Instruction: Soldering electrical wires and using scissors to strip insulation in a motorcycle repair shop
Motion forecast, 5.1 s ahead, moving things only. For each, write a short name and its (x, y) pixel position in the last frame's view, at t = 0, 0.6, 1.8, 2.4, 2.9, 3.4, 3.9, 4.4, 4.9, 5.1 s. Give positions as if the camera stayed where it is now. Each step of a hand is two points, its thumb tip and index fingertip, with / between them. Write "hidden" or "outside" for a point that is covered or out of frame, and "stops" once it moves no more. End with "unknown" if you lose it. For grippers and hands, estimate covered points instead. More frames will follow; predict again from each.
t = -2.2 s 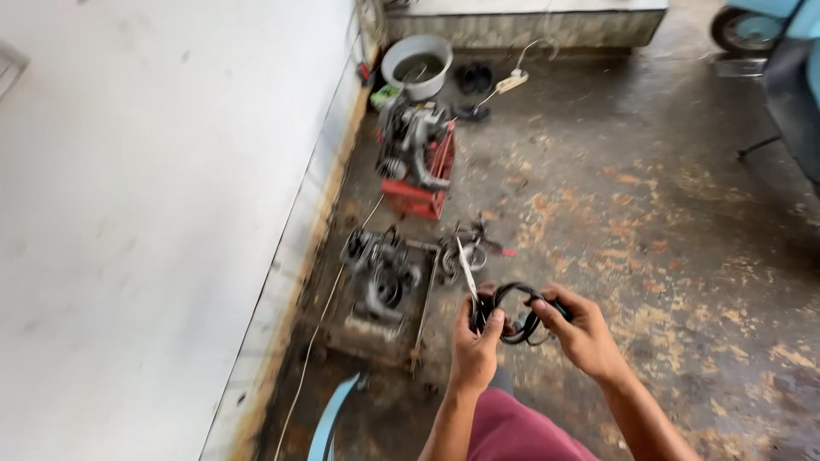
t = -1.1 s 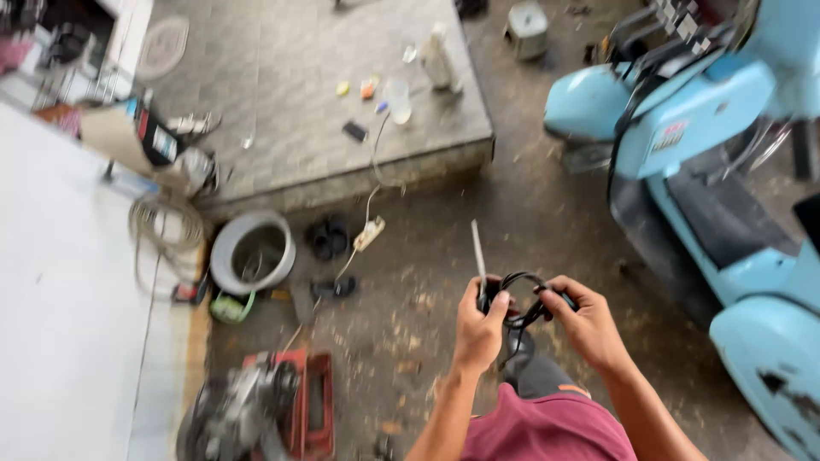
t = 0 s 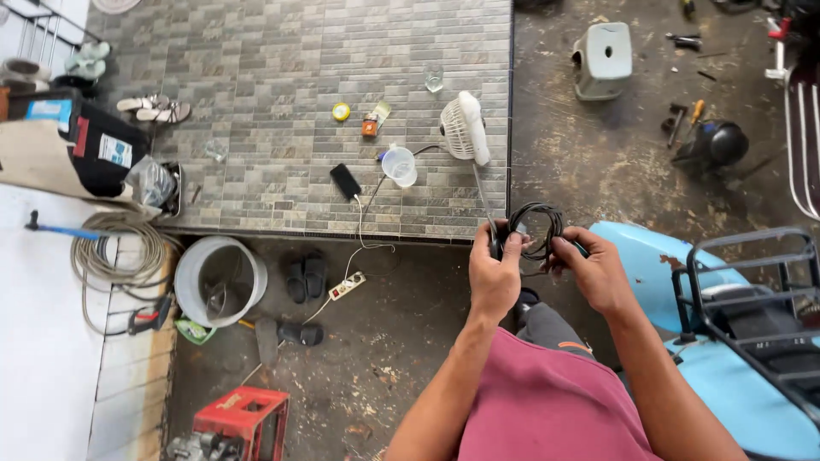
black-handled scissors: (491, 224) (480, 233) (462, 249) (462, 251) (471, 251) (465, 262) (413, 309) (302, 380) (292, 368) (311, 344)
soldering iron with coiled cord: (533, 233) (514, 225) (501, 235) (500, 235) (506, 236) (501, 247) (441, 288) (321, 361) (302, 350) (320, 330)
left hand: (513, 235)/(509, 226) (501, 237)/(497, 229) (491, 248)/(488, 243) (491, 249)/(485, 243) (503, 249)/(493, 242) (497, 262)/(489, 254) (438, 306)/(433, 299) (321, 372)/(320, 366) (304, 357)/(304, 356) (320, 336)/(318, 335)
right hand: (557, 239)/(551, 246) (539, 218)/(533, 225) (532, 225)/(525, 228) (529, 226)/(524, 227) (534, 228)/(530, 230) (523, 235)/(518, 235) (463, 274)/(460, 273) (347, 315)/(351, 318) (349, 299)/(350, 302) (361, 284)/(361, 280)

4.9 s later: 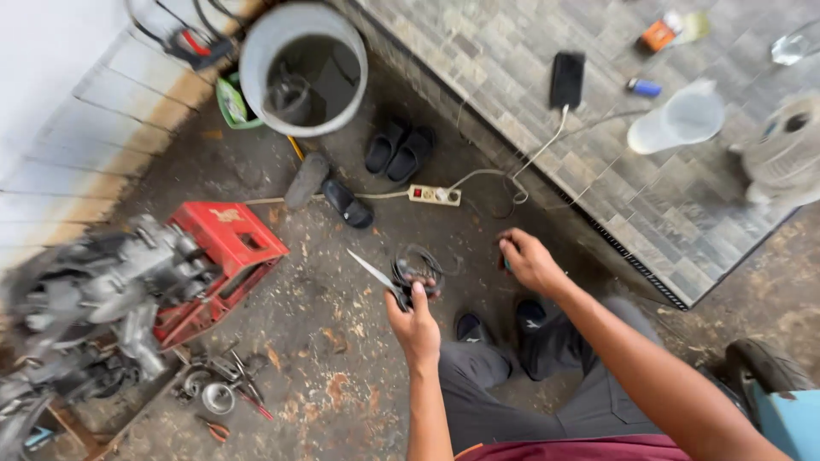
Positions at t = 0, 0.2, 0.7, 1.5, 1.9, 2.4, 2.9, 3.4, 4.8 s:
black-handled scissors: (388, 283) (400, 253) (404, 241) (403, 241) (410, 238) (415, 237) (425, 226) (413, 229) (413, 228)
soldering iron with coiled cord: (418, 270) (423, 244) (424, 232) (421, 234) (428, 233) (433, 231) (442, 225) (431, 227) (429, 230)
white phone charger: (442, 193) (442, 193) (444, 195) (450, 185) (473, 190) (472, 186) (586, 129) (590, 142) (590, 142)
left hand: (417, 283)/(413, 278) (420, 254)/(415, 248) (419, 241)/(415, 236) (419, 242)/(415, 236) (427, 240)/(423, 235) (432, 239)/(428, 234) (443, 231)/(440, 225) (430, 232)/(426, 225) (429, 234)/(426, 228)
right hand: (503, 244)/(497, 247) (484, 220)/(484, 214) (442, 202)/(451, 193) (446, 190)/(457, 185) (471, 191)/(481, 186) (472, 188)/(481, 181) (595, 123)/(603, 128) (483, 174)/(488, 176) (533, 133)/(532, 129)

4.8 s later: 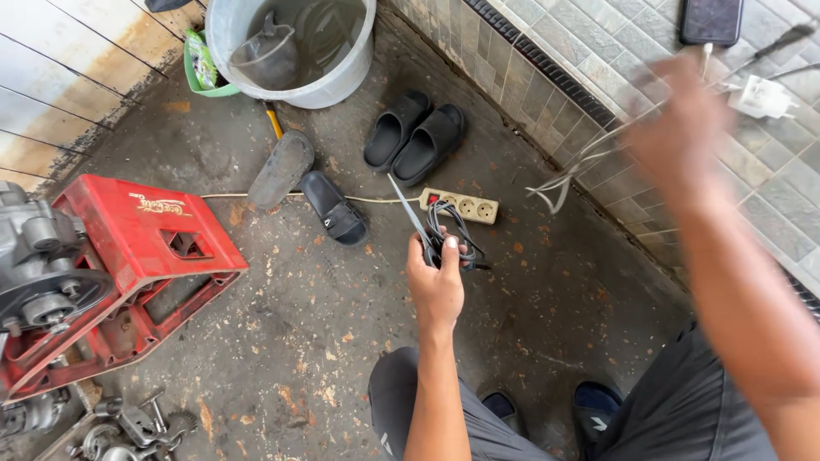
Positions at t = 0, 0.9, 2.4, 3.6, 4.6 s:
black-handled scissors: (420, 230) (230, 386) hidden hidden hidden
soldering iron with coiled cord: (451, 237) (288, 361) hidden hidden hidden
cream power strip: (460, 205) (353, 203) hidden hidden hidden
left hand: (451, 244)/(446, 234) (281, 377)/(281, 362) unknown
right hand: (651, 80)/(656, 67) (378, 232)/(403, 222) unknown

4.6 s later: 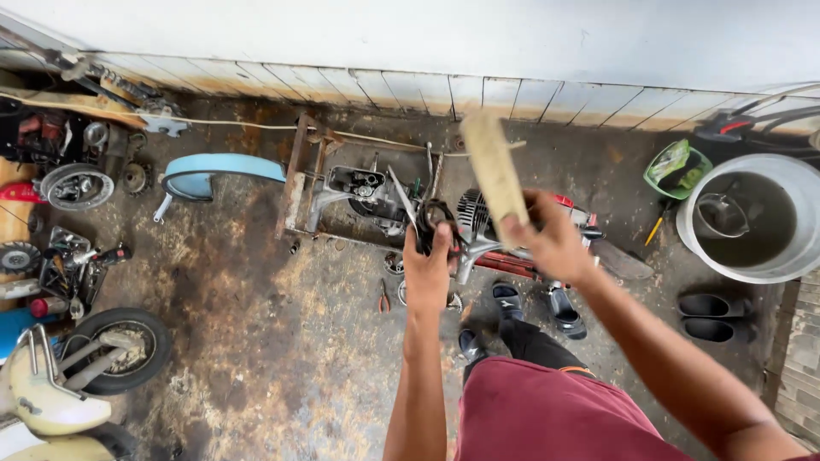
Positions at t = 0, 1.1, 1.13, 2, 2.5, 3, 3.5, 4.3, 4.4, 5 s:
black-handled scissors: (411, 214) (334, 161) (337, 160) (379, 173) (354, 179) (366, 164) (388, 150) (398, 167) (398, 167) (389, 163)
soldering iron with coiled cord: (439, 227) (354, 174) (356, 171) (388, 183) (366, 186) (377, 171) (396, 157) (404, 168) (404, 169) (394, 170)
cream power strip: (495, 177) (380, 168) (381, 167) (408, 183) (387, 180) (395, 167) (413, 156) (417, 168) (416, 169) (406, 167)
left hand: (443, 224)/(438, 229) (382, 173)/(356, 163) (386, 168)/(360, 165) (406, 181)/(395, 186) (386, 180)/(374, 188) (395, 164)/(380, 170) (408, 156)/(403, 159) (415, 167)/(409, 170) (414, 169)/(408, 172) (403, 170)/(397, 169)
right hand: (504, 223)/(507, 196) (510, 107)/(504, 108) (512, 89)/(509, 86) (514, 73)/(511, 67) (504, 112)/(498, 119) (501, 156)/(505, 157) (459, 154)/(462, 151) (460, 156)/(460, 153) (458, 146)/(461, 145) (419, 105)/(425, 107)

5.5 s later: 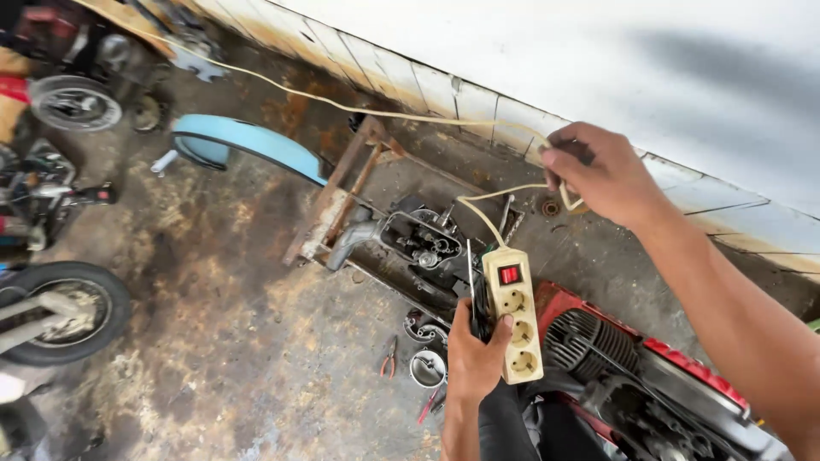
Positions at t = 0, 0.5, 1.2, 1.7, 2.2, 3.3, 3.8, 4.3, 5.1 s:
black-handled scissors: (473, 292) outside outside outside outside outside outside outside outside
soldering iron with coiled cord: (483, 307) outside outside outside outside outside outside hidden hidden
cream power strip: (514, 315) outside outside outside outside outside outside outside outside
left hand: (507, 325)/(489, 308) outside outside outside outside outside outside unknown
right hand: (546, 159)/(544, 160) outside outside outside outside outside outside outside outside

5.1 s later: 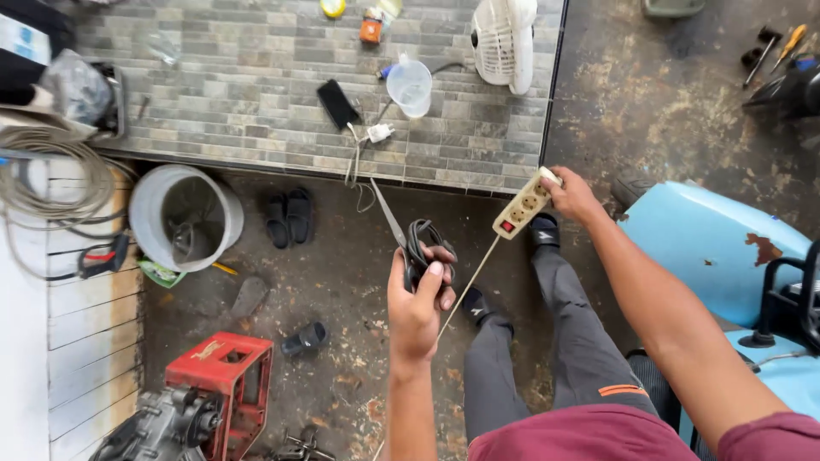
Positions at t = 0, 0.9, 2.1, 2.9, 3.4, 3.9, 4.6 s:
black-handled scissors: (401, 239) (436, 195) (409, 240) (389, 250) (401, 260) (415, 272) (415, 272)
soldering iron with coiled cord: (429, 251) (460, 180) (428, 243) (418, 239) (412, 233) (405, 237) (413, 238)
cream power strip: (525, 204) (502, 201) (461, 244) (454, 253) stops
left hand: (436, 269)/(430, 261) (465, 189)/(460, 186) (428, 245)/(426, 242) (396, 253)/(394, 254) (396, 237)/(402, 227) (399, 239)/(396, 231) (410, 244)/(405, 237)
right hand: (540, 186)/(547, 179) (511, 177)/(513, 175) (465, 226)/(467, 219) (432, 239)/(429, 240) (429, 242)/(425, 240) (459, 220)/(456, 206) (427, 241)/(427, 238)

